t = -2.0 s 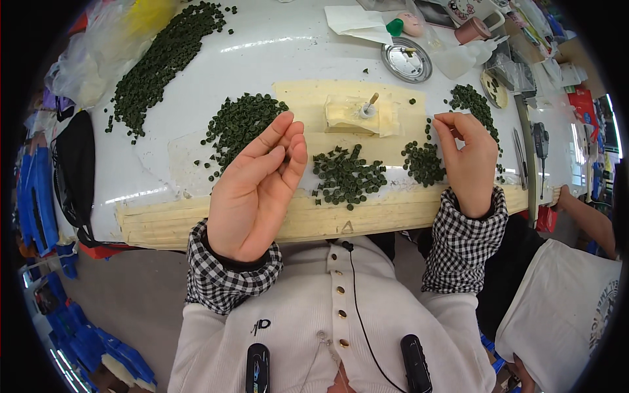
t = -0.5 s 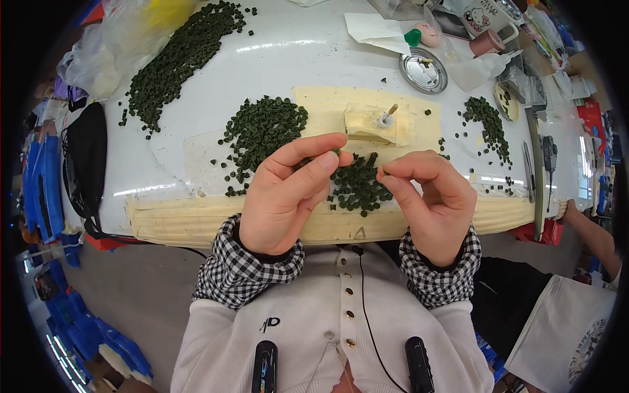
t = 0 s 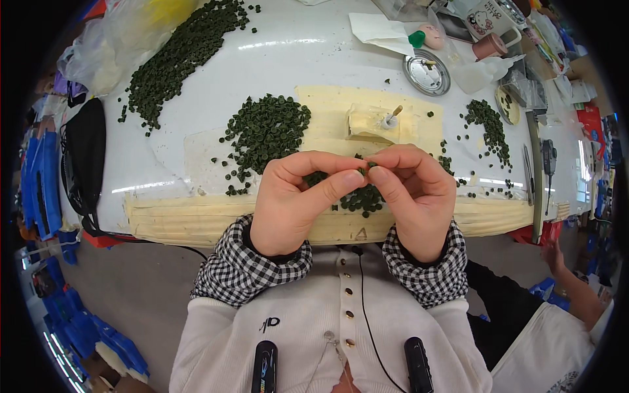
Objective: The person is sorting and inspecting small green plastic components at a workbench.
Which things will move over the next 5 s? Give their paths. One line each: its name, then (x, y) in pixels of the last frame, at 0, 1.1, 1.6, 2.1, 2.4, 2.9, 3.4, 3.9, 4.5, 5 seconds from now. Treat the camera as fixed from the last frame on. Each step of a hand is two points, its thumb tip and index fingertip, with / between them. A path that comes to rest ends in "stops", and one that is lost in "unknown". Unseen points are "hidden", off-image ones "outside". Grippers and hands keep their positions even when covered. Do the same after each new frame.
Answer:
wooden-handled glue needle: (395, 112) (395, 112) (395, 112) (395, 112) (395, 112) (395, 112) (395, 112) (395, 112) (410, 114) (388, 151)
left hand: (352, 178)/(358, 164) (350, 176)/(353, 162) (350, 174)/(352, 156) (349, 180)/(351, 165) (349, 181)/(350, 169) (349, 177)/(348, 161) stops
right hand: (374, 176)/(375, 161) (369, 192)/(366, 171) (371, 188)/(370, 166) (371, 190)/(367, 169) (373, 191)/(368, 171) (414, 117)/(419, 100) (376, 190)/(368, 160) (373, 189)/(368, 161) (419, 114)/(424, 109) (397, 145)/(394, 137)

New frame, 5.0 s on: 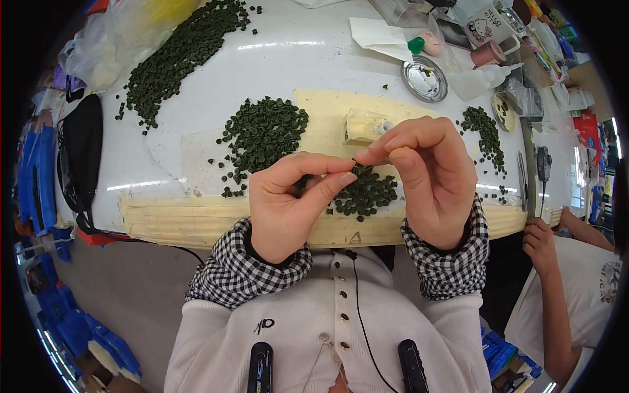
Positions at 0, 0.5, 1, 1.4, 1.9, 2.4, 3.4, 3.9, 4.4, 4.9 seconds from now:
wooden-handled glue needle: (385, 157) (402, 143) (391, 117) stops
small green plastic cone: (355, 168) (354, 167) (347, 164) (351, 165) (353, 168) (355, 170) (358, 173) (445, 164) hidden hidden
small green plastic disc: hidden hidden hidden (355, 165) (356, 168) (358, 170) (361, 173) (446, 164) hidden hidden
left hand: (344, 180)/(344, 166) (344, 180)/(344, 164) (338, 175)/(337, 159) (338, 176)/(341, 161) (339, 180)/(342, 168) (343, 180)/(345, 166) (347, 183)/(346, 168) (334, 171)/(341, 168) (292, 151)/(321, 142) (318, 161)/(340, 148)
right hand: (393, 152)/(391, 144) (416, 133)/(413, 130) (407, 137)/(413, 117) (370, 191)/(362, 163) (370, 195)/(361, 167) (371, 197)/(362, 169) (377, 198)/(371, 167) (449, 170)/(451, 153) (436, 156)/(439, 151) (439, 155)/(444, 151)

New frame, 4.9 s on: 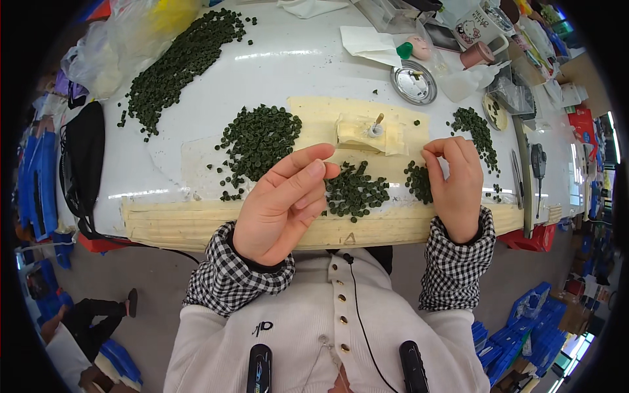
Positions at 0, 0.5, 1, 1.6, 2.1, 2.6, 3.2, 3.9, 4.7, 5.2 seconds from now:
small green plastic cone: hidden (339, 164) (345, 171) (347, 176) (338, 171) (343, 169) (356, 184) (353, 175) (357, 180) (351, 176)
small green plastic disc: hidden (370, 177) (367, 176) (352, 177) (341, 171) (346, 169) (359, 184) (356, 175) (360, 180) hidden
left hand: (309, 164)/(330, 151) (320, 163)/(339, 155) (330, 173)/(344, 158) (332, 175)/(342, 176) (319, 164)/(331, 172) (330, 172)/(337, 165) (347, 190)/(349, 180) (338, 187)/(341, 168) (343, 192)/(343, 175) (341, 188)/(341, 168)
right hand: (429, 156)/(434, 151) (372, 181)/(382, 173) (371, 181)/(373, 169) (357, 183)/(359, 173) (349, 192)/(343, 170) (354, 193)/(348, 169) (361, 189)/(364, 177) (362, 198)/(359, 173) (368, 200)/(363, 176) (396, 129)/(398, 112)

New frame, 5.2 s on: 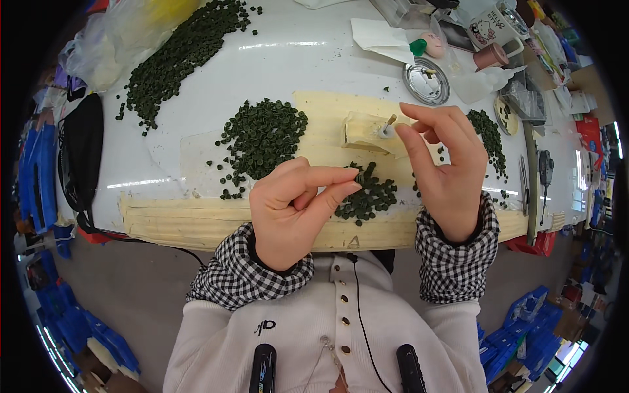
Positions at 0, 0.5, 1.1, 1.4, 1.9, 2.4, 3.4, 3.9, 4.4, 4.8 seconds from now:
wooden-handled glue needle: (390, 121) (405, 162) (393, 165) (397, 128) (391, 121) stops
small green plastic cone: (359, 179) (357, 177) (357, 177) (356, 176) (358, 175) (357, 178) (360, 183) (362, 183) (361, 183) (431, 169)
small green plastic disc: hidden hidden hidden hidden (362, 175) (360, 178) (363, 183) (365, 183) (364, 183) (432, 169)
right hand: (409, 131)/(412, 114) (407, 160)/(415, 148) (393, 160)/(394, 151) (409, 126)/(416, 123) (383, 199)/(376, 170) (374, 207)/(363, 178) (371, 209)/(363, 184) (371, 210)/(365, 182) (371, 209)/(364, 179) (432, 177)/(434, 160)

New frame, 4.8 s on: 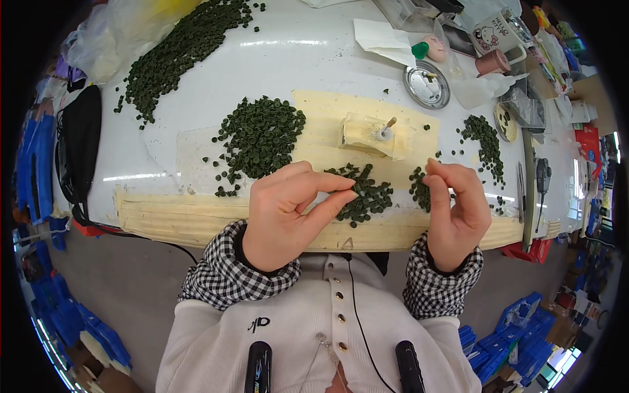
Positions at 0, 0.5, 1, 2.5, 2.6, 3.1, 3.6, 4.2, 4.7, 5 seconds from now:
small green plastic cone: hidden hidden hidden (349, 176) (355, 183) (362, 191) (363, 194) (362, 197) (357, 185) (360, 184)
small green plastic disc: hidden hidden hidden (382, 187) (378, 190) (366, 192) (367, 195) (365, 196) (360, 185) (364, 183)
left hand: (342, 199)/(347, 181) (292, 159)/(308, 148) (278, 157)/(310, 146) (334, 180)/(353, 168) (339, 184)/(356, 178) (350, 192)/(358, 196) (352, 198)/(359, 190) (354, 201)/(360, 191) (345, 196)/(346, 177) (346, 197)/(349, 176)
right hand: (429, 181)/(431, 164) (448, 155)/(449, 150) (461, 150)/(463, 148) (381, 200)/(381, 180) (379, 198)/(380, 181) (367, 202)/(370, 185) (364, 207)/(371, 192) (364, 209)/(367, 193) (361, 207)/(362, 184) unknown

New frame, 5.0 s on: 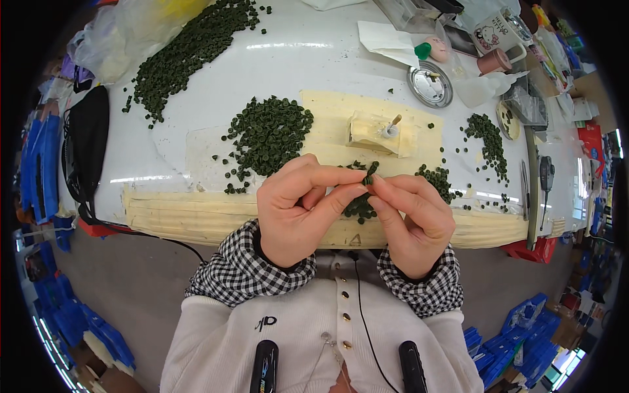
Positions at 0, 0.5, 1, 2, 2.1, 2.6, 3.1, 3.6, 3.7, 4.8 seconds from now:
wooden-handled glue needle: (395, 121) (395, 121) (395, 121) (393, 122) (394, 121) (394, 163) (402, 158) (393, 121) stops

